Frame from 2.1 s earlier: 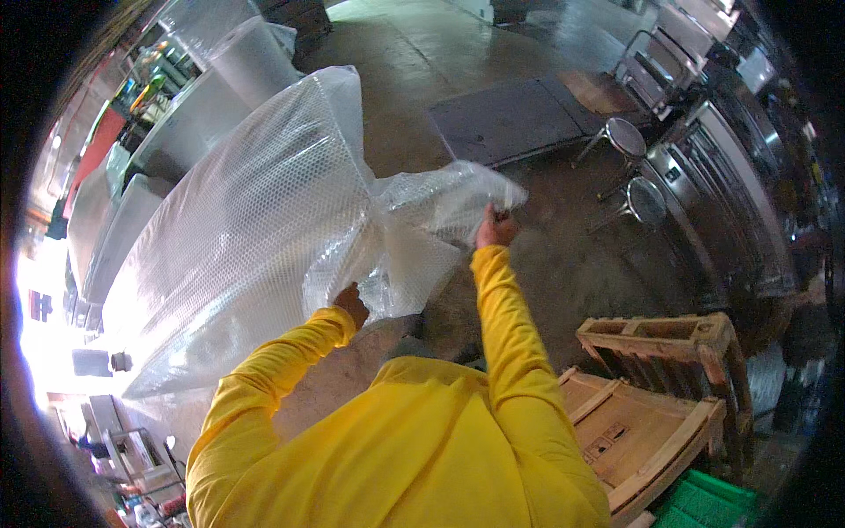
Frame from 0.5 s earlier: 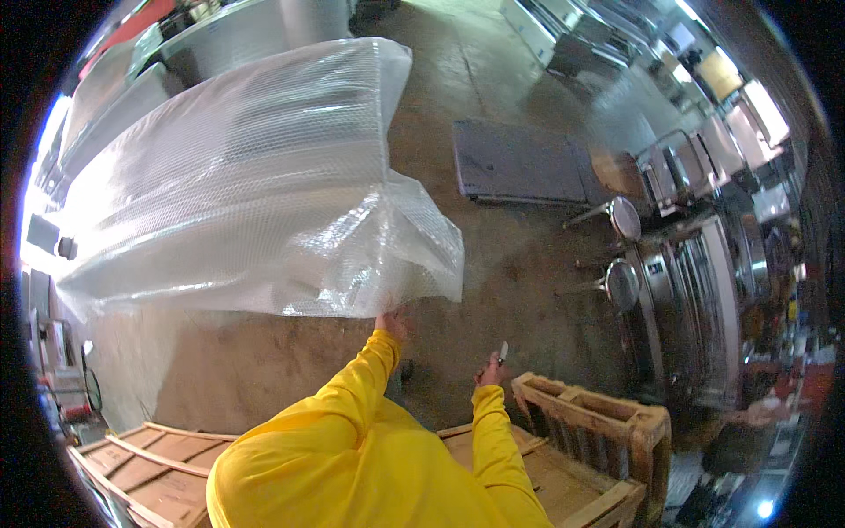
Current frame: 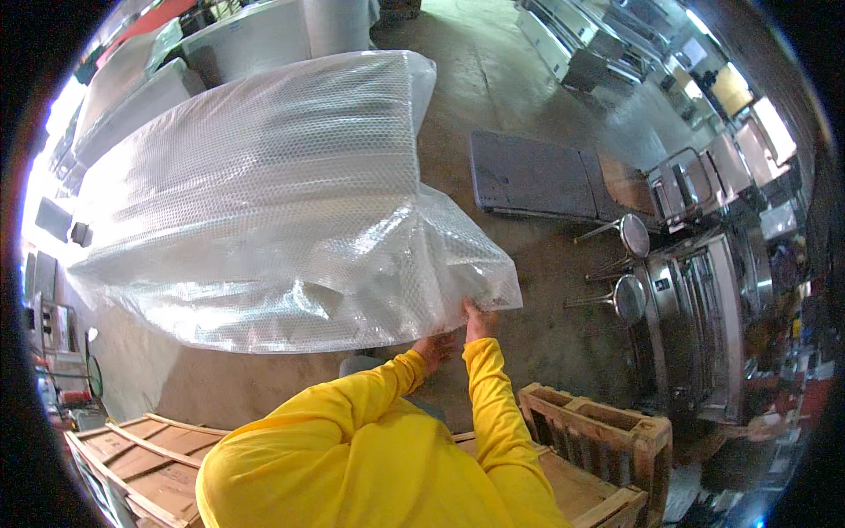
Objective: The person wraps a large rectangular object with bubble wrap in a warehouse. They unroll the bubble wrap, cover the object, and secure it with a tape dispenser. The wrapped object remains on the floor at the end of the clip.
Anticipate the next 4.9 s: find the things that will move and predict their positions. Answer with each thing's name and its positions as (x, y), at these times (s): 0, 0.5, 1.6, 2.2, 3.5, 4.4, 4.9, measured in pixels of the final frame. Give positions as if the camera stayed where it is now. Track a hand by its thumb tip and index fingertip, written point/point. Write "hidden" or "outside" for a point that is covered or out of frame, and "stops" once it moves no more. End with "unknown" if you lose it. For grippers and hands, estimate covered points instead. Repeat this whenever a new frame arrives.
large clear bubble wrap sheet: (284, 211) (282, 221) (289, 214) (292, 227) (300, 245) (170, 207) (170, 207)
small knife: (535, 358) (573, 340) hidden hidden hidden hidden (347, 359)
left hand: (434, 323)/(450, 328) (396, 340)/(402, 352) (402, 344)/(410, 356) (405, 346)/(415, 359) (407, 354)/(409, 373) (388, 358)/(386, 360) (298, 438)/(301, 440)
right hand: (473, 299)/(481, 296) (529, 325)/(527, 322) (401, 278)/(414, 281) (421, 281)/(430, 288) (435, 356)/(442, 358) (424, 378)/(431, 377) (353, 365)/(362, 357)

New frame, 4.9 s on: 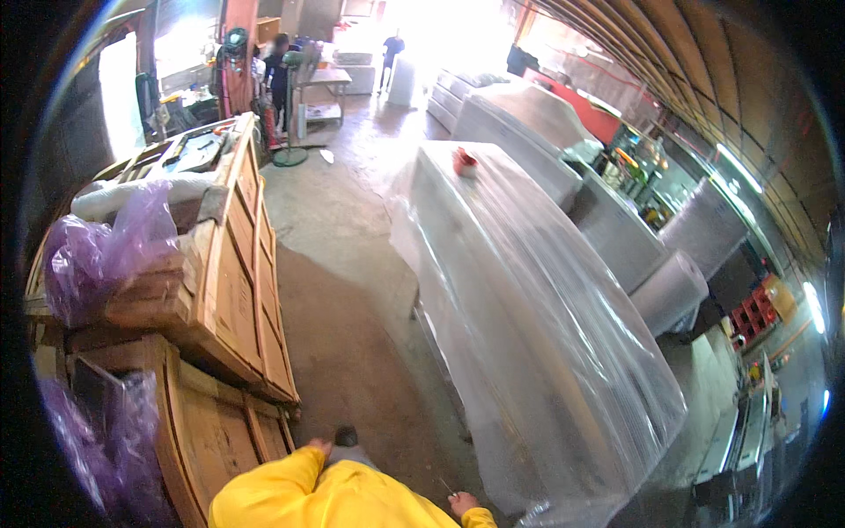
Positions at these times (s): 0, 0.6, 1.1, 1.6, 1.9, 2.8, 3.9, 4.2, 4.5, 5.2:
large clear bubble wrap sheet: (541, 323) (541, 323) (541, 323) (541, 323) (541, 323) (541, 323) (541, 323) (541, 323) (479, 206) (484, 219)
small knife: (449, 488) (369, 331) (349, 212) hidden hidden hidden hidden hidden hidden hidden
left hand: (334, 448)/(327, 447) (328, 335)/(324, 324) (346, 219)/(355, 228) (342, 178)/(344, 190) (362, 166)/(362, 175) (403, 164)/(402, 172) (385, 176)/(384, 184) (388, 187)/(390, 193) (406, 182)/(408, 163) (395, 165)/(402, 165)
right hand: (448, 496)/(454, 499) (368, 336)/(374, 341) (348, 215)/(349, 207) (371, 270)/(374, 276) (371, 241)/(372, 247) (368, 239)/(371, 245) (335, 267)/(332, 275) (336, 272)/(334, 281) (373, 234)/(375, 242) (428, 218)/(432, 228)

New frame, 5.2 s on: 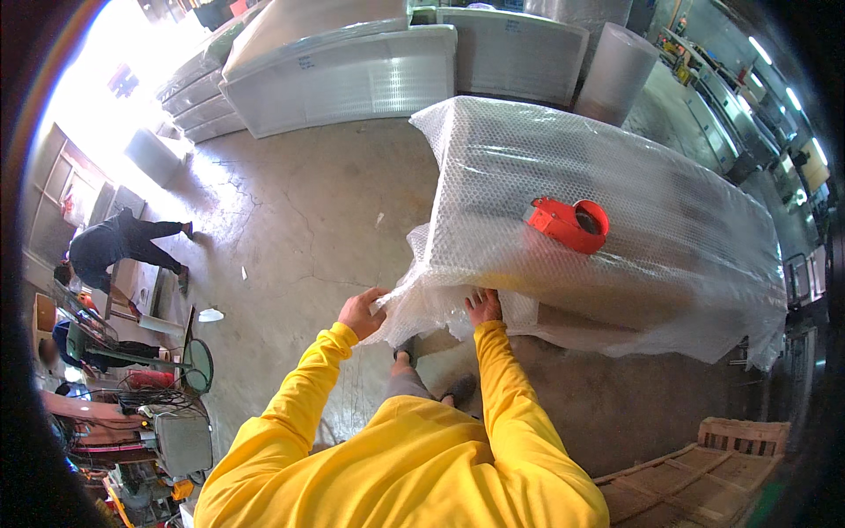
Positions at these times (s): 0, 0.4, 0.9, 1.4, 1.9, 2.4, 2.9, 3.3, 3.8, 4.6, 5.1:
large clear bubble wrap sheet: (594, 238) (589, 237) (579, 236) (572, 219) (572, 222) (574, 233) (577, 234) (570, 229) (577, 226) (574, 224) (582, 225)
left hand: (387, 310)/(388, 294) (398, 319)/(392, 297) (471, 346)/(471, 340) (448, 324)/(460, 322) (443, 306)/(442, 299) (470, 302)/(478, 306) (450, 335)/(439, 323) (486, 306)/(490, 303) (470, 312)/(474, 305) (455, 345)/(456, 346) (459, 325)/(464, 323)
right hand: (487, 287)/(489, 282) (481, 298)/(476, 292) (503, 397)/(495, 392) (498, 312)/(497, 321) (501, 366)/(499, 369) (496, 397)/(492, 392) (528, 394)/(522, 393) (530, 386)/(519, 378) (493, 306)/(496, 309) (490, 369)/(486, 372) (510, 373)/(511, 371)

